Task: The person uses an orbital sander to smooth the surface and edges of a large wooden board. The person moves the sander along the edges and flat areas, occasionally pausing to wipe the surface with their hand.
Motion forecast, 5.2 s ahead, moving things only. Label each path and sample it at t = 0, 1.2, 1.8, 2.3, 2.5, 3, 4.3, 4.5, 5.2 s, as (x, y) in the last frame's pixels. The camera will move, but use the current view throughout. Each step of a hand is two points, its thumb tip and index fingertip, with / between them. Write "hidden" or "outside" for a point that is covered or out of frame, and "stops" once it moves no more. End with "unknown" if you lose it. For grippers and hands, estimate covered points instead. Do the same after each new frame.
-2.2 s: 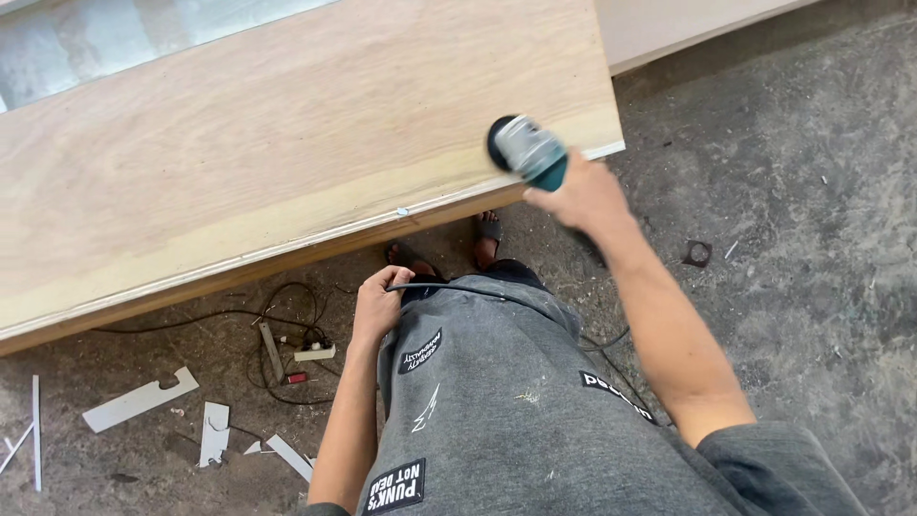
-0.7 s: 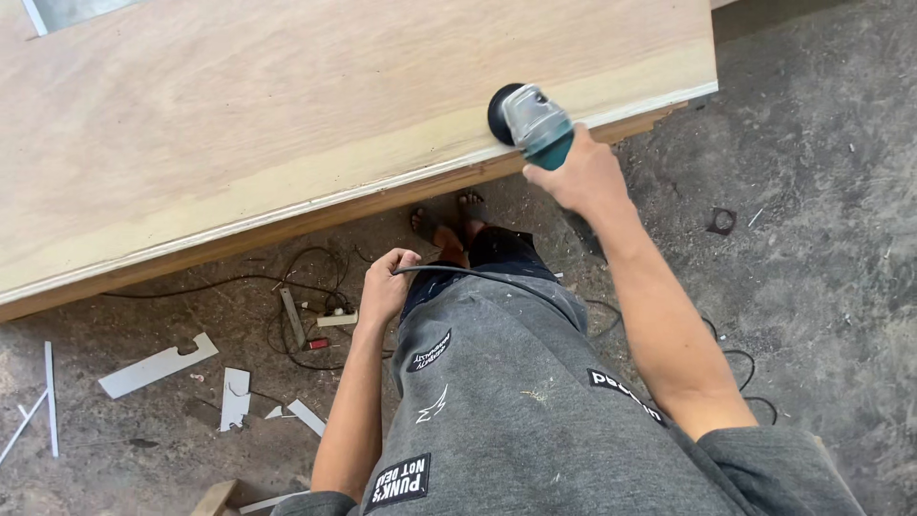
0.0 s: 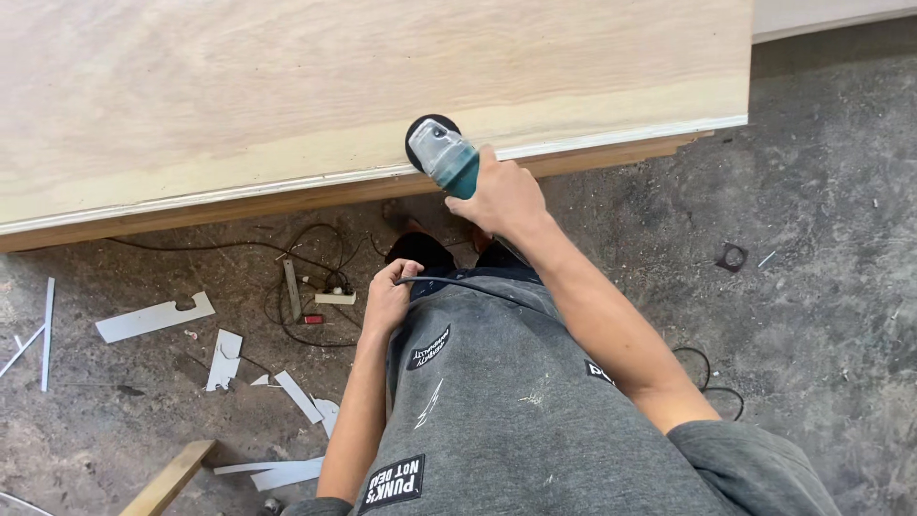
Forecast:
teal electric disc sander: (454, 166) (357, 193) (313, 194) (317, 186) (253, 192) (212, 216) (156, 222) (180, 220) (142, 219)
black power cord: (451, 282) (324, 276) (316, 302) (249, 295) (221, 293) (209, 305) (193, 306) (149, 308) (62, 308)
left hand: (414, 258)/(423, 265) (297, 240)/(304, 249) (275, 270)/(289, 276) (209, 257)/(223, 264) (189, 255)/(203, 262) (177, 267)/(191, 275) (153, 268)/(172, 275) (111, 267)/(129, 272) (28, 269)/(46, 275)
right hand: (440, 200)/(485, 169) (326, 219)/(391, 205) (292, 227)/(349, 198) (280, 218)/(346, 199) (213, 222)/(289, 204) (175, 243)/(250, 223) (128, 253)/(199, 228) (151, 255)/(217, 238) (108, 246)/(179, 229)

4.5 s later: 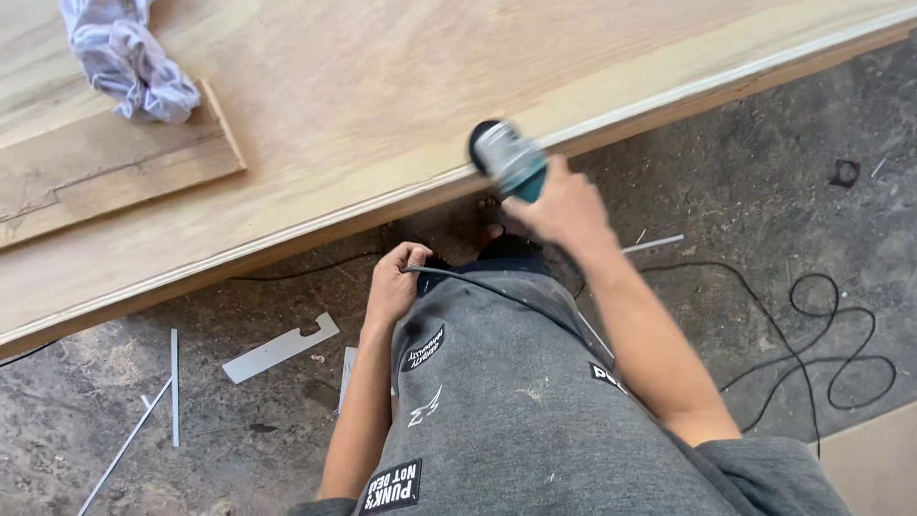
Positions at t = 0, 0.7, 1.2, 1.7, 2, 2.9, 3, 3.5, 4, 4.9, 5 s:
teal electric disc sander: (519, 171) (473, 179) (434, 200) (430, 202) (508, 172) (507, 165) (496, 168) (471, 177) (528, 166) (402, 209) (425, 208)
black power cord: (461, 278) (376, 296) (400, 304) (415, 311) (410, 315) (403, 316) (412, 318) (432, 313) (420, 321) (305, 342) (304, 343)
left hand: (422, 243)/(432, 248) (340, 261)/(350, 267) (363, 273)/(374, 278) (376, 280)/(387, 285) (367, 285)/(379, 290) (363, 296)/(372, 299) (371, 294)/(379, 297) (393, 283)/(400, 285) (383, 292)/(389, 302) (266, 313)/(273, 316) (267, 312)/(275, 315)
right hand: (500, 210)/(549, 184) (448, 211)/(501, 185) (406, 231)/(467, 207) (409, 230)/(458, 205) (485, 211)/(534, 186) (475, 193)/(525, 173) (470, 197)/(522, 174) (451, 213)/(494, 190) (503, 188)/(547, 171) (363, 236)/(423, 222) (396, 223)/(450, 212)

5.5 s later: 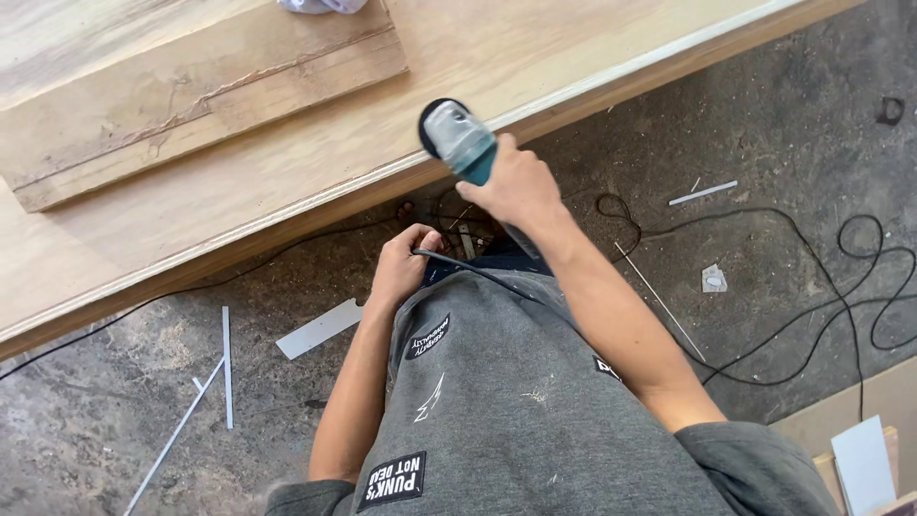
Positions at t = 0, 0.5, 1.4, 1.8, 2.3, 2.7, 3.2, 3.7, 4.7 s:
teal electric disc sander: (468, 151) (539, 119) (538, 137) (458, 162) (551, 129) (340, 196) (302, 224) (374, 202) (326, 211)
black power cord: (470, 268) (467, 269) (429, 296) (456, 288) (447, 315) (365, 331) (283, 332) (304, 320) (321, 321)
left hand: (437, 232)/(440, 238) (426, 243)/(432, 247) (384, 268)/(394, 277) (416, 258)/(423, 260) (400, 296)/(410, 297) (319, 298)/(333, 300) (238, 299)/(254, 302) (255, 295)/(273, 298) (281, 294)/(287, 290)
right hand: (448, 185)/(500, 157) (515, 156)/(559, 130) (508, 164)/(545, 143) (440, 204)/(489, 174) (513, 159)/(568, 138) (318, 233)/(374, 203) (279, 259)/(343, 234) (353, 229)/(405, 211) (308, 244)/(367, 220)

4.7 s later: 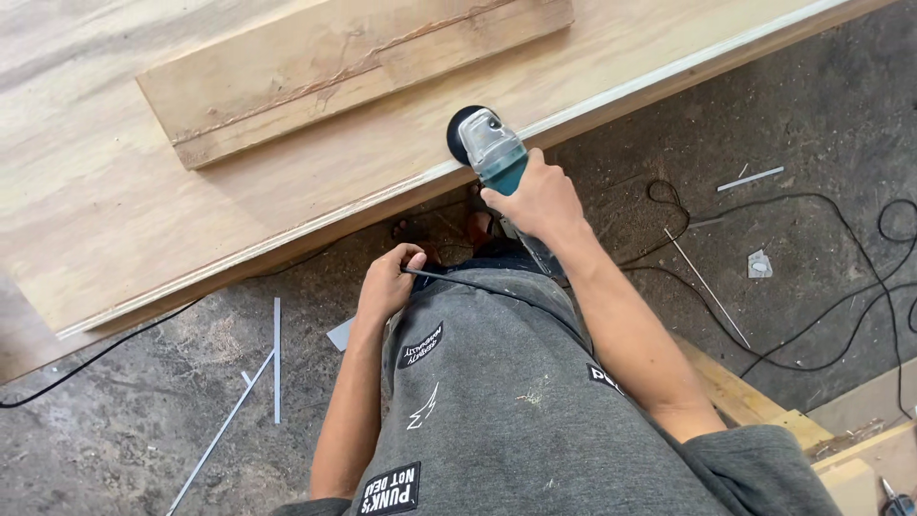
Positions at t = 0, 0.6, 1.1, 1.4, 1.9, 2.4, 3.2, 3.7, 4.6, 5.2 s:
teal electric disc sander: (499, 161) (513, 155) (569, 130) (556, 141) (549, 148) (686, 131) (723, 181) (536, 164) (106, 367) (132, 326)
black power cord: (461, 281) (479, 281) (476, 285) (481, 280) (492, 280) (518, 272) (642, 279) stops
thick wooden plank: (355, 63) (355, 63) (355, 63) (355, 63) (355, 63) (355, 63) outside outside stops
left hand: (425, 253)/(424, 252) (446, 247)/(448, 248) (438, 256)/(441, 254) (443, 252)/(445, 250) (457, 252)/(458, 250) (472, 261)/(471, 247) outside (412, 236)/(425, 251) (137, 425)/(143, 413) (76, 318)/(86, 322)
right hand: (484, 192)/(532, 171) (491, 189)/(538, 168) (543, 163)/(586, 150) (534, 175)/(577, 157) (533, 180)/(576, 157) (661, 139)/(683, 133) (722, 187)/(700, 178) (519, 200)/(522, 184) (93, 400)/(122, 359) (114, 365)/(158, 320)

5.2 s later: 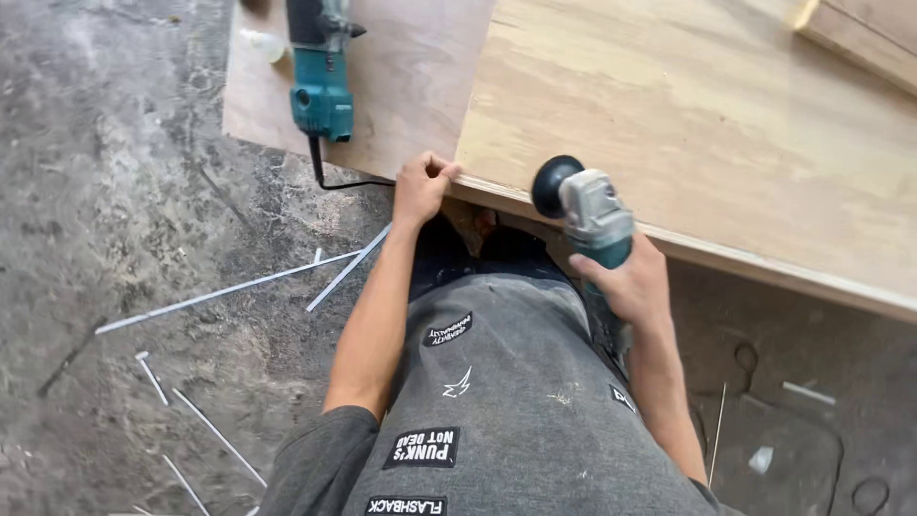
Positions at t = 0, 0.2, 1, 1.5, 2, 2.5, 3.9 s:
teal electric disc sander: (599, 232) (553, 206) (487, 204) (477, 196) (512, 191) (538, 208) (607, 235)
left hand: (461, 162)/(451, 168) (438, 165)/(433, 174) (321, 232)/(322, 238) (328, 224)/(328, 228) (336, 224)/(336, 227) (340, 221)/(339, 224) (463, 168)/(453, 152)
right hand: (567, 254)/(604, 239) (519, 236)/(565, 222) (455, 226)/(504, 226) (442, 213)/(494, 219) (470, 207)/(522, 217) (501, 215)/(549, 230) (577, 239)/(615, 259)

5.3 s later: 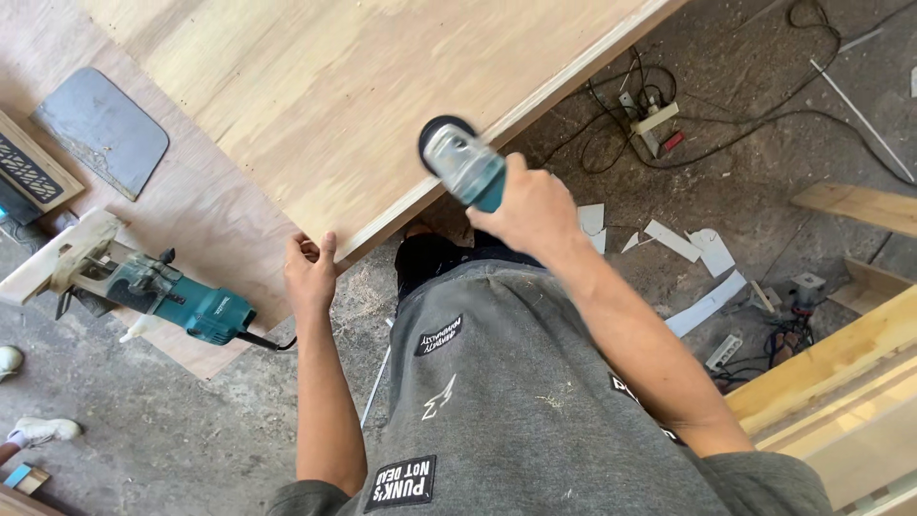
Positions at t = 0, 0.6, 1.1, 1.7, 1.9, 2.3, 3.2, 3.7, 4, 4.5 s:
teal electric disc sander: (473, 172) (495, 157) (483, 150) (552, 109) (550, 114) (606, 64) (568, 96) (662, 28) outside (666, 17)
left hand: (325, 234)/(311, 237) (353, 237)/(306, 235) (319, 216)/(271, 201) (352, 139)/(305, 110) (351, 139)/(303, 106) (348, 138)/(302, 109) (381, 63)/(334, 46) stops
right hand: (462, 210)/(507, 180) (480, 199)/(533, 169) (463, 193)/(517, 167) (520, 152)/(580, 131) (523, 166)/(583, 137) (572, 104)/(627, 91) (565, 133)/(602, 109) (647, 74)/(692, 54) (706, 16)/(755, 5) (650, 60)/(693, 45)

